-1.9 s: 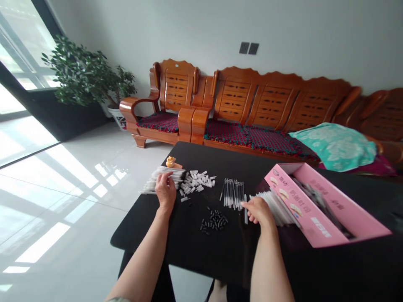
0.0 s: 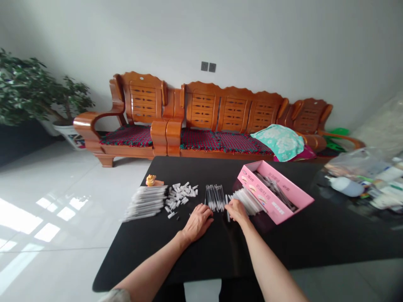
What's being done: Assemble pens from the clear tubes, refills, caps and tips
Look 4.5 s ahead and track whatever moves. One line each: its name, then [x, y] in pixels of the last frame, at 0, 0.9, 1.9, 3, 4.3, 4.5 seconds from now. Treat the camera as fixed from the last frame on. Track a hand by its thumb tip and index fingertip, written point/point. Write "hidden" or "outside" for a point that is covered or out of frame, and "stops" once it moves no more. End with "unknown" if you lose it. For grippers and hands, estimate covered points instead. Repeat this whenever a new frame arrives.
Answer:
clear pen tube: [227, 208] [229, 208] [218, 198] [225, 190] [208, 200] [216, 198]
thin pen refill: hidden [205, 202] [195, 202] [193, 204] [203, 204] [213, 199]
left hand: [213, 219]/[214, 218] [201, 204]/[202, 203] [193, 202]/[193, 202] [189, 206]/[193, 206] [196, 207]/[194, 203] [187, 205]/[188, 204]
right hand: [227, 206]/[227, 208] [229, 207]/[229, 208] [216, 201]/[217, 199] [223, 189]/[224, 189] [208, 199]/[207, 200] [215, 197]/[214, 197]

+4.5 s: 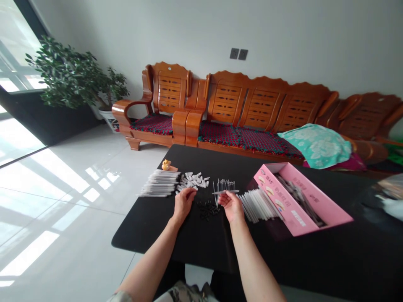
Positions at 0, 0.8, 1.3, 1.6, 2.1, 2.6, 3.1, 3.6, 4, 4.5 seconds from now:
small black pen tip: hidden [202, 202] [207, 196] [208, 196] [210, 196] [210, 197] [210, 197] [210, 196] [210, 195] [206, 193]
left hand: [196, 193]/[198, 193] [200, 203]/[204, 203] [205, 198]/[207, 196] [207, 199]/[207, 196] [209, 198]/[210, 196] [211, 197]/[210, 196] [210, 194]/[209, 201] [210, 195]/[209, 201] [210, 194]/[209, 200] [206, 190]/[204, 198]

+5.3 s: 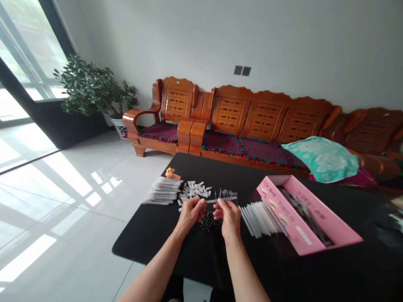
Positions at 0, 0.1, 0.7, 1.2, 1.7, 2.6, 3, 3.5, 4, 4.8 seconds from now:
clear pen tube: [222, 200] [222, 200] [221, 203] [224, 205] [227, 207] [225, 204] [223, 206] [224, 204] [221, 203] [163, 191]
thin pen refill: [220, 200] [220, 200] [220, 203] [223, 205] [227, 207] [225, 204] [223, 206] [224, 204] [221, 203] [163, 191]
small black pen tip: [206, 202] [206, 203] [207, 206] [216, 216] [234, 212] [243, 205] [240, 205] [241, 204] [238, 205] hidden
translucent white pen cap: hidden hidden hidden hidden [182, 207] [203, 206] [206, 207] [209, 204] [207, 201] [152, 189]
left hand: [206, 201]/[206, 207] [206, 200]/[205, 208] [207, 204]/[204, 212] [205, 211]/[205, 213] [182, 206]/[185, 206] [204, 205]/[205, 205] [207, 206]/[208, 204] [208, 201]/[206, 205] [206, 199]/[206, 201] [154, 185]/[153, 185]
right hand: [220, 198]/[218, 203] [219, 198]/[218, 203] [219, 200]/[218, 206] [222, 203]/[221, 205] [228, 207]/[226, 202] [228, 202]/[227, 201] [225, 202]/[224, 203] [225, 201]/[225, 202] [224, 200]/[222, 200] [227, 207]/[226, 206]

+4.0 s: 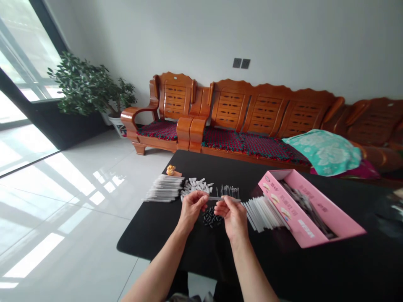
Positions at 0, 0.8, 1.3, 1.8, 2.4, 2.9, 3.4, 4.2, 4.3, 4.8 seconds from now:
clear pen tube: [223, 199] [165, 188] hidden hidden hidden hidden hidden hidden hidden hidden
clear pen tube: hidden hidden [245, 209] [246, 209] [240, 207] [241, 203] [247, 190] [240, 191] [238, 193] [241, 196]
thin pen refill: [223, 199] [165, 188] hidden hidden hidden hidden hidden hidden hidden hidden
thin pen refill: [218, 196] [218, 196] [218, 196] [218, 196] [220, 198] [217, 193] [214, 201] [221, 197] [222, 197] [239, 198]
translucent white pen cap: [209, 198] [154, 187] hidden hidden hidden hidden hidden hidden hidden hidden
left hand: [208, 196]/[208, 197] [155, 183]/[155, 183] [157, 183]/[155, 181] [198, 198]/[200, 196] [216, 197]/[217, 196] [216, 191]/[217, 192] [216, 200]/[217, 200] [217, 195]/[219, 197] [218, 195]/[219, 196] [196, 183]/[200, 182]
right hand: [226, 196]/[224, 196] [229, 203]/[228, 202] [246, 211]/[246, 212] [250, 215]/[248, 216] [240, 209]/[239, 212] [239, 204]/[239, 208] [241, 191]/[244, 190] [235, 193]/[237, 194] [233, 194]/[235, 194] [237, 197]/[239, 196]

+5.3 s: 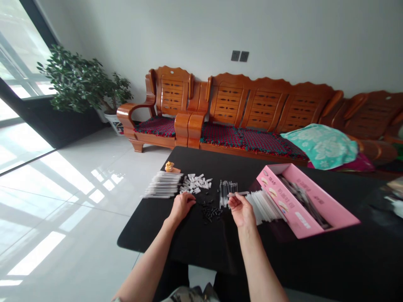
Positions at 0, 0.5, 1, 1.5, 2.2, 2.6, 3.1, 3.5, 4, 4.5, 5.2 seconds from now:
clear pen tube: [239, 194] [229, 189] [229, 191] [229, 191] [228, 191] [230, 192] [230, 192] [229, 192] [229, 192] [227, 192] [227, 195]
thin pen refill: [237, 194] [227, 190] [226, 192] [226, 192] [226, 192] [228, 193] stops
small black pen tip: [195, 200] [210, 193] [209, 195] [211, 195] [212, 195] [212, 195] [211, 196] [211, 196] [211, 197] [210, 198] [223, 208]
left hand: [197, 202]/[197, 200] [208, 195]/[211, 192] [208, 193]/[207, 195] [210, 196]/[209, 196] [212, 196]/[210, 196] [209, 192]/[211, 198] [212, 194]/[210, 195] [214, 197]/[210, 196] [213, 195]/[210, 197] [210, 194]/[210, 202] [192, 189]/[193, 189]
right hand: [234, 194]/[236, 194] [223, 190]/[225, 189] [222, 192]/[224, 191] [221, 192]/[224, 191] [221, 192]/[223, 192] [222, 191]/[225, 192] [221, 191]/[224, 193] [221, 191]/[224, 193] [220, 191]/[223, 193] [219, 191]/[222, 194] [227, 196]/[229, 185]

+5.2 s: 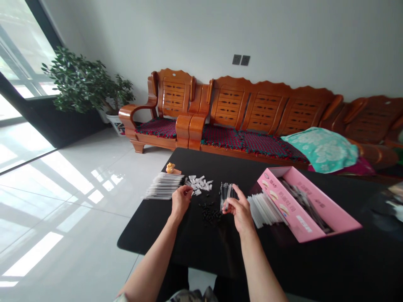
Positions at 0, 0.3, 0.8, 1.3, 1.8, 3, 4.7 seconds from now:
clear pen tube: [228, 197] [226, 200] [227, 197] [225, 197] [223, 196] [223, 197] [167, 185]
thin pen refill: [228, 197] [226, 200] [227, 197] [225, 197] [223, 196] [223, 197] [167, 185]
translucent white pen cap: hidden [198, 192] [198, 193] [203, 192] [207, 193] [212, 196] hidden
left hand: [193, 191]/[194, 190] [199, 195]/[202, 192] [199, 198]/[202, 195] [202, 190]/[202, 190] [206, 192]/[205, 192] [214, 195]/[214, 195] [174, 185]/[175, 182]
right hand: [228, 198]/[230, 187] [228, 200]/[224, 194] [232, 194]/[228, 193] [229, 195]/[227, 194] [228, 195]/[226, 194] [229, 191]/[227, 195] [251, 211]/[250, 212]

